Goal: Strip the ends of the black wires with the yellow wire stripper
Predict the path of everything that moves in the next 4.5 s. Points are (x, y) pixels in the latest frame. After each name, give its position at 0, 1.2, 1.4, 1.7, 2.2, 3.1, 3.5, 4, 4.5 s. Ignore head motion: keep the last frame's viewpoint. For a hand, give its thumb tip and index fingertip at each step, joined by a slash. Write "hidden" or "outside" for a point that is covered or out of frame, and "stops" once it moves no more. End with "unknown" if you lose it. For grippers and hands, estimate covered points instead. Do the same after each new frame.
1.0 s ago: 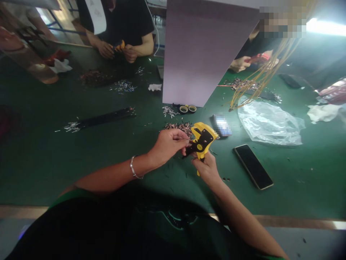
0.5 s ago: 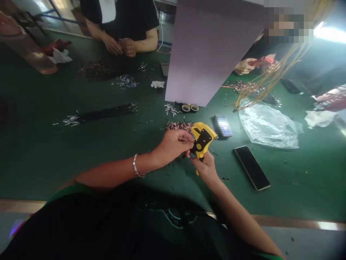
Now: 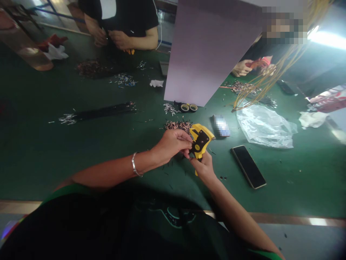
yellow and black wire stripper: (200, 142) (203, 146) (203, 146) (202, 147) (204, 143) (212, 139) (211, 139) stops
left hand: (192, 147)/(192, 143) (195, 150)/(194, 146) (195, 150)/(194, 146) (195, 150)/(193, 147) (192, 148)/(191, 144) (172, 111)/(175, 108) (161, 123)/(166, 124) (161, 125)/(166, 126) (175, 115)/(180, 113)
right hand: (190, 158)/(189, 155) (190, 155)/(191, 160) (190, 156)/(191, 160) (191, 155)/(191, 161) (190, 151)/(190, 154) (197, 148)/(199, 144) stops

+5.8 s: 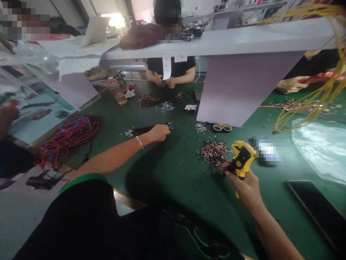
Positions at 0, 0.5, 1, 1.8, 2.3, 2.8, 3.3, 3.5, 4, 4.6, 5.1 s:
yellow and black wire stripper: (241, 162) (242, 160) (242, 161) (240, 159) (243, 158) (242, 159) (246, 159) (248, 159) (251, 158) (255, 157) (234, 154)
thin black wire: hidden hidden hidden hidden (206, 144) (211, 145) (212, 145) (214, 149) (224, 160) (240, 166) (256, 172)
left hand: (164, 136)/(167, 137) (170, 125)/(174, 127) (167, 130)/(168, 131) (188, 138)/(190, 139) (206, 143)/(206, 144) (208, 142)/(209, 146) (209, 142)/(210, 146) (212, 147)/(214, 148) (218, 162)/(228, 162) (231, 186)/(235, 162) (226, 191)/(234, 159)
right hand: (225, 170)/(227, 165) (225, 170)/(228, 163) (225, 170)/(228, 164) (226, 172)/(227, 161) (232, 175)/(229, 160) (231, 177)/(227, 161) (232, 178)/(226, 161) (233, 179)/(226, 162) (234, 178)/(225, 159) (234, 169)/(232, 153) (222, 167)/(222, 150)

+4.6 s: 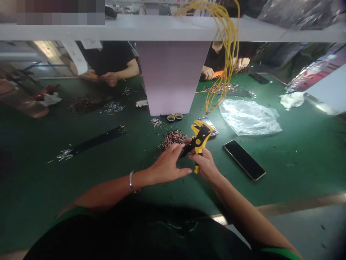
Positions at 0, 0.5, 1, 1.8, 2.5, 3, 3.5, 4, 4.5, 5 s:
yellow and black wire stripper: (200, 139) (186, 143) (172, 130) (159, 139) (165, 136) (187, 128) (158, 135) (159, 139) (162, 141) (165, 144)
thin black wire: (193, 151) (204, 152) (197, 143) (194, 163) (184, 151) (146, 175) (192, 148) (191, 150) (212, 167) (208, 170)
left hand: (190, 172)/(189, 149) (188, 177)/(188, 147) (160, 161)/(182, 142) (152, 166)/(169, 149) (163, 158)/(172, 142) (182, 150)/(192, 134) (153, 163)/(168, 145) (151, 161)/(169, 148) (155, 168)/(171, 152) (160, 170)/(169, 157)
right hand: (189, 156)/(184, 142) (181, 158)/(177, 141) (202, 146)/(198, 138) (185, 150)/(182, 148) (181, 148)/(177, 150) (132, 185)/(133, 192) (186, 146)/(183, 151) (185, 144)/(180, 147) (182, 146)/(179, 149) (175, 153)/(173, 153)

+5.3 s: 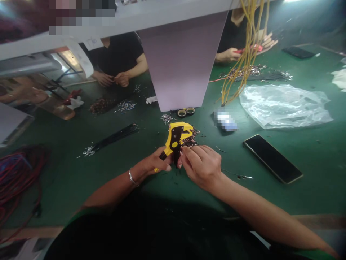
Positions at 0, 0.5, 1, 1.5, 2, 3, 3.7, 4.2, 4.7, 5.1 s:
thin black wire: (222, 172) (222, 171) (221, 170) (193, 154) (192, 139) (199, 140) stops
left hand: (171, 170)/(174, 159) (173, 170)/(173, 162) (178, 163)/(176, 159) (176, 160)/(173, 156) (169, 166)/(181, 155) (165, 169)/(179, 163) (167, 172)/(180, 163) (169, 171)/(179, 164) (171, 171)/(178, 165) (175, 169)/(175, 164)
right hand: (184, 152)/(182, 152) (184, 152)/(181, 154) (185, 151)/(183, 158) (187, 148)/(182, 151) (194, 141)/(188, 142) (196, 140)/(195, 144) (196, 141)/(195, 145) (196, 141)/(195, 144) (196, 141)/(195, 145) (196, 140)/(195, 142)

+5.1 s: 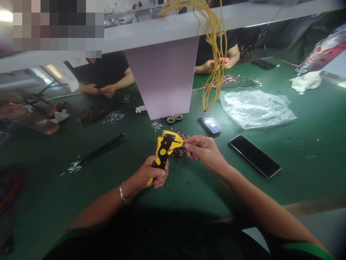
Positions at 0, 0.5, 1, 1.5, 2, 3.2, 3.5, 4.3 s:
yellow and black wire stripper: (163, 150) (156, 142) (155, 141) (156, 142) (156, 140) (162, 149) (164, 150) (165, 151)
thin black wire: (188, 144) (189, 142) (178, 159) (178, 159) (188, 149) (191, 158) (187, 163) (183, 161)
left hand: (166, 176)/(166, 171) (156, 168)/(162, 160) (163, 162)/(162, 154) (163, 163)/(163, 155) (161, 162)/(162, 153) (161, 177)/(171, 163) (164, 177)/(172, 162) (168, 174)/(172, 164)
right hand: (184, 146)/(183, 147) (185, 143)/(183, 145) (177, 161)/(176, 166) (176, 160)/(175, 165) (189, 152)/(189, 156) (187, 153)/(184, 157) (182, 159)/(181, 167) (179, 161)/(180, 168)

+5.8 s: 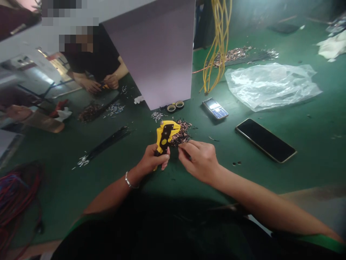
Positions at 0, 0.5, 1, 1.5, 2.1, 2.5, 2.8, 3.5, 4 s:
yellow and black wire stripper: (164, 140) (166, 141) (165, 142) (166, 144) (166, 143) (165, 142) (164, 139) (156, 134) (158, 135)
thin black wire: (184, 151) (194, 134) (192, 136) (193, 137) (192, 136) (192, 134) (193, 135) (189, 148) (184, 154)
left hand: (173, 157)/(170, 155) (162, 167)/(174, 158) (162, 168)/(173, 161) (163, 169)/(174, 161) (166, 167)/(173, 162) (169, 165)/(170, 161) (167, 162)/(168, 158) (167, 152)/(167, 145) (168, 153)/(167, 146)
right hand: (184, 149)/(182, 154) (193, 135)/(190, 139) (190, 138)/(189, 141) (191, 138)/(189, 141) (190, 138)/(189, 142) (191, 136)/(189, 139) (191, 137)/(189, 139) (187, 149)/(184, 155) (183, 156)/(180, 161)

